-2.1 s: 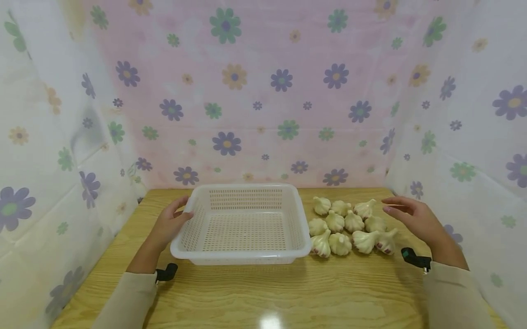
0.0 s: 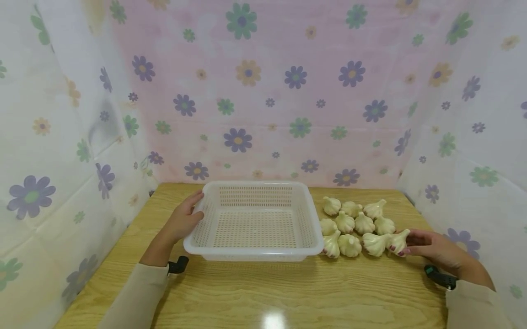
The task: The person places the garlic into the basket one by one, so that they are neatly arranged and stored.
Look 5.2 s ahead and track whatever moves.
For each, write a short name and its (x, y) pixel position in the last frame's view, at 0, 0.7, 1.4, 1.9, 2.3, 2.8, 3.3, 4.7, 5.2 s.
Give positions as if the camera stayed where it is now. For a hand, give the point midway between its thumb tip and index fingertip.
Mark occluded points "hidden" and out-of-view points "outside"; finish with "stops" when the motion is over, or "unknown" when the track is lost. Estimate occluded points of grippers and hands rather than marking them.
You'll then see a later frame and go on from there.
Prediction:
white garlic bulb: (397, 243) (401, 235) (391, 219) (367, 204) (348, 197) (327, 194) (307, 193) (256, 204) (250, 204)
right hand: (409, 242) (413, 235) (405, 218) (380, 201) (360, 195) (337, 194) (316, 195) (262, 203) (256, 204)

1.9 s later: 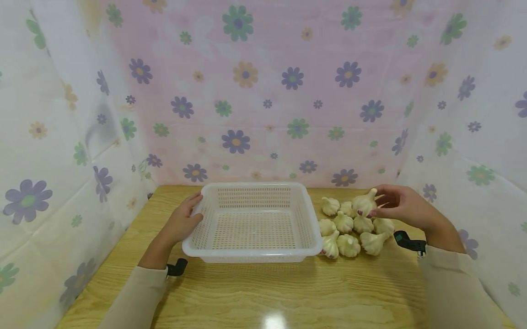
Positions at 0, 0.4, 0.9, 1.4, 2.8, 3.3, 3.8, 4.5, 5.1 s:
white garlic bulb: (365, 204) (346, 197) (325, 194) (306, 194) (255, 205) (249, 205) (237, 210) (225, 210) (220, 211)
right hand: (378, 200) (358, 194) (335, 194) (314, 195) (261, 204) (255, 206) (242, 209) (233, 208) (231, 208)

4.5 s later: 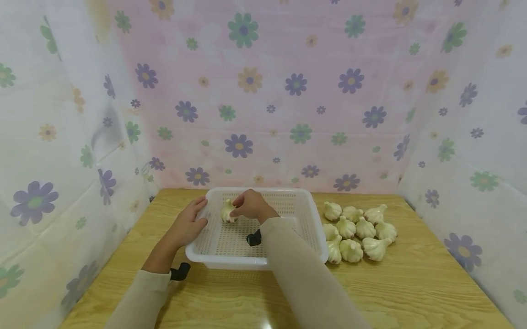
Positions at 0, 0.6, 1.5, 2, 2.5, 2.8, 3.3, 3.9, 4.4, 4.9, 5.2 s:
right hand: (236, 211) (234, 212) (233, 211) (233, 205) (236, 198) (237, 196) (247, 187) (279, 195) (325, 195) (376, 192) (399, 197)

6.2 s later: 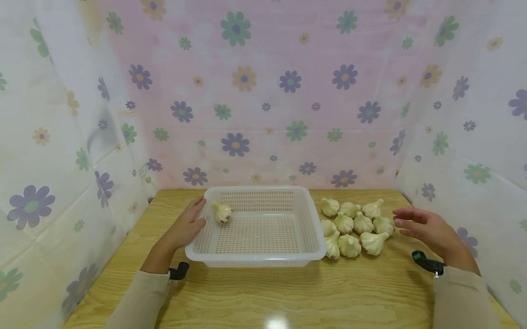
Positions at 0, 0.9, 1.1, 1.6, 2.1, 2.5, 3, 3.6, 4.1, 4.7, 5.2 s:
white garlic bulb: (373, 243) (373, 243) (373, 243) (373, 244) (373, 243) (373, 244) (377, 245) (383, 246) (382, 237) (381, 225) (380, 219)
right hand: (403, 219) (393, 239) (393, 239) (390, 239) (386, 240) (387, 241) (392, 240) (397, 237) (396, 232) (388, 225) (386, 214)

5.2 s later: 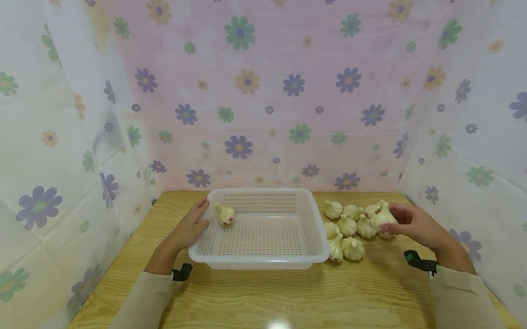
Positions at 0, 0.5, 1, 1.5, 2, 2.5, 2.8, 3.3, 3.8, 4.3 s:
white garlic bulb: (384, 221) (379, 211) (355, 201) (333, 196) (308, 194) (290, 191) (278, 195) (266, 196) (259, 200) (253, 205)
right hand: (389, 217) (382, 212) (360, 206) (336, 200) (310, 199) (291, 196) (280, 198) (270, 196) (264, 201) (259, 205)

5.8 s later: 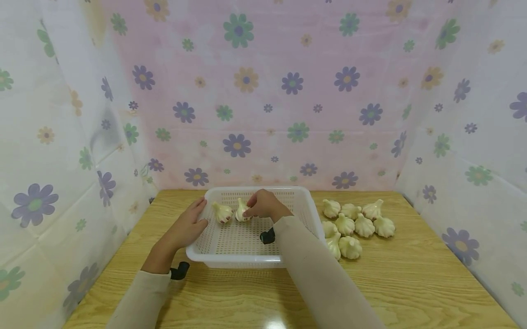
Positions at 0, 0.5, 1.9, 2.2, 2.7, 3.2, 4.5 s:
right hand: (250, 213) (249, 212) (246, 193) (247, 186) (254, 189) (275, 193) (339, 217)

